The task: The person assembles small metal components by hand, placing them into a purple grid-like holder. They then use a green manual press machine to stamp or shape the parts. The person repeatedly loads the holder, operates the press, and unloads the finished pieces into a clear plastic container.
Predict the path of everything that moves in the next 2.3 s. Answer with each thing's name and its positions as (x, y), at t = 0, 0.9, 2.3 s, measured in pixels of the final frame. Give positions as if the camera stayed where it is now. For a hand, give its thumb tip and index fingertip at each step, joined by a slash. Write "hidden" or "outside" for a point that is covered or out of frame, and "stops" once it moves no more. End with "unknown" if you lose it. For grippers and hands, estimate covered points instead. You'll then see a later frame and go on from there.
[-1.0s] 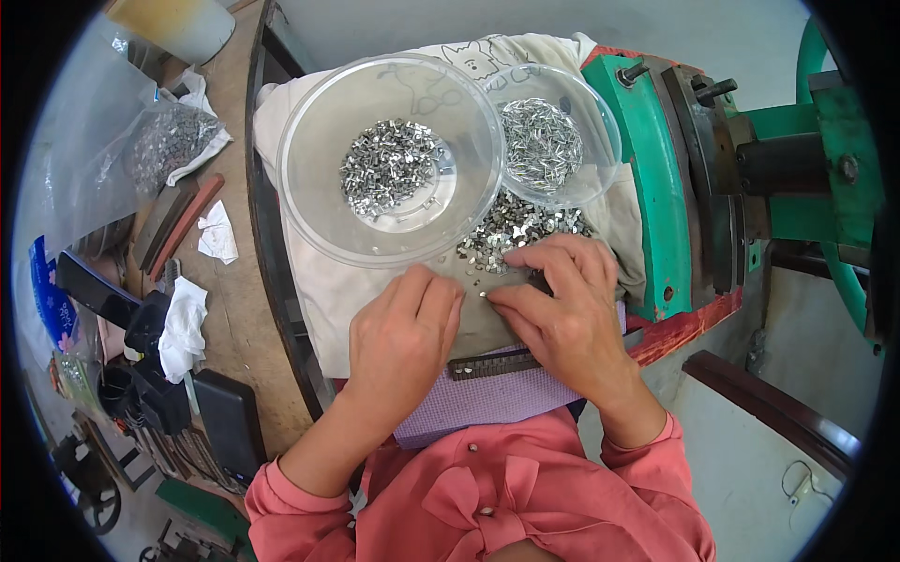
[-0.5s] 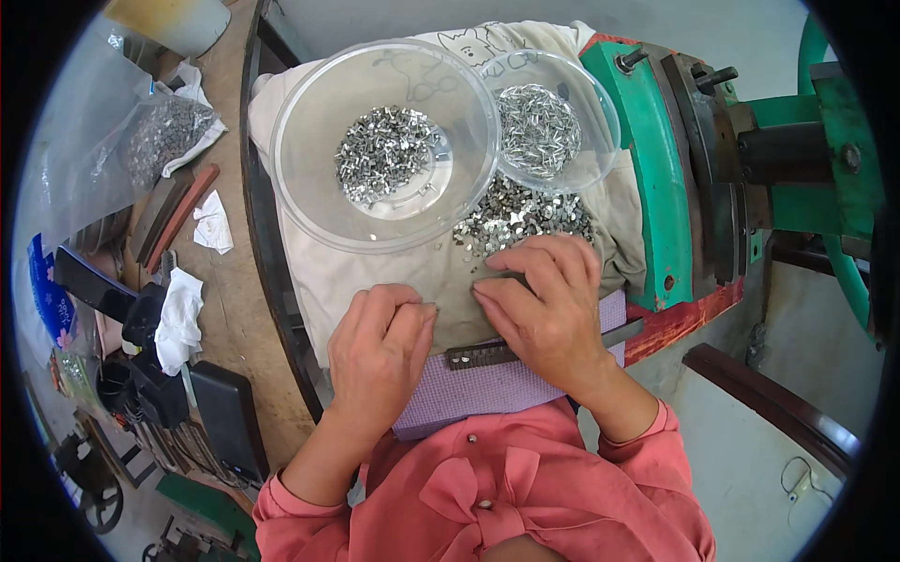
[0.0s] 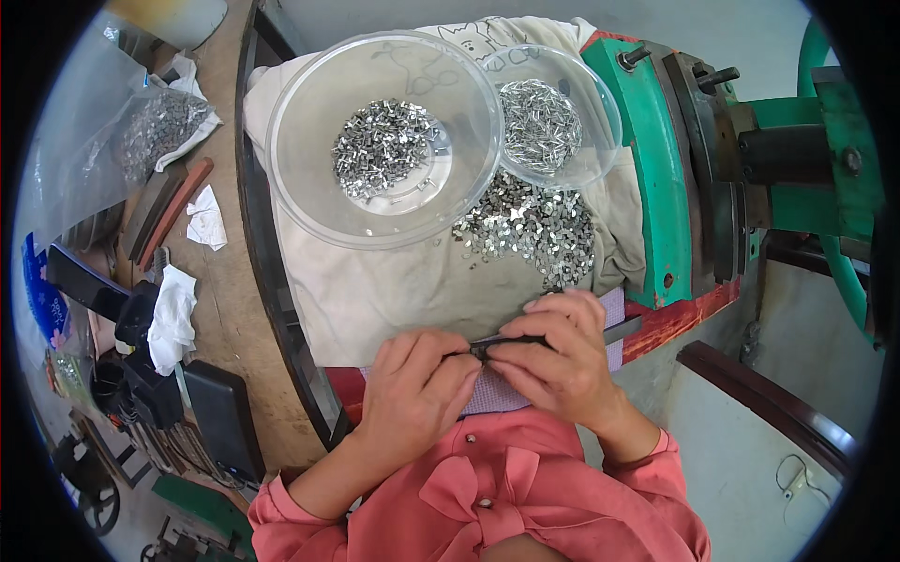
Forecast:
dark metal tweezers: (520, 340) (540, 328) (550, 295)
right hand: (502, 362)/(503, 354) (508, 353)/(517, 341) (514, 323)/(520, 308)

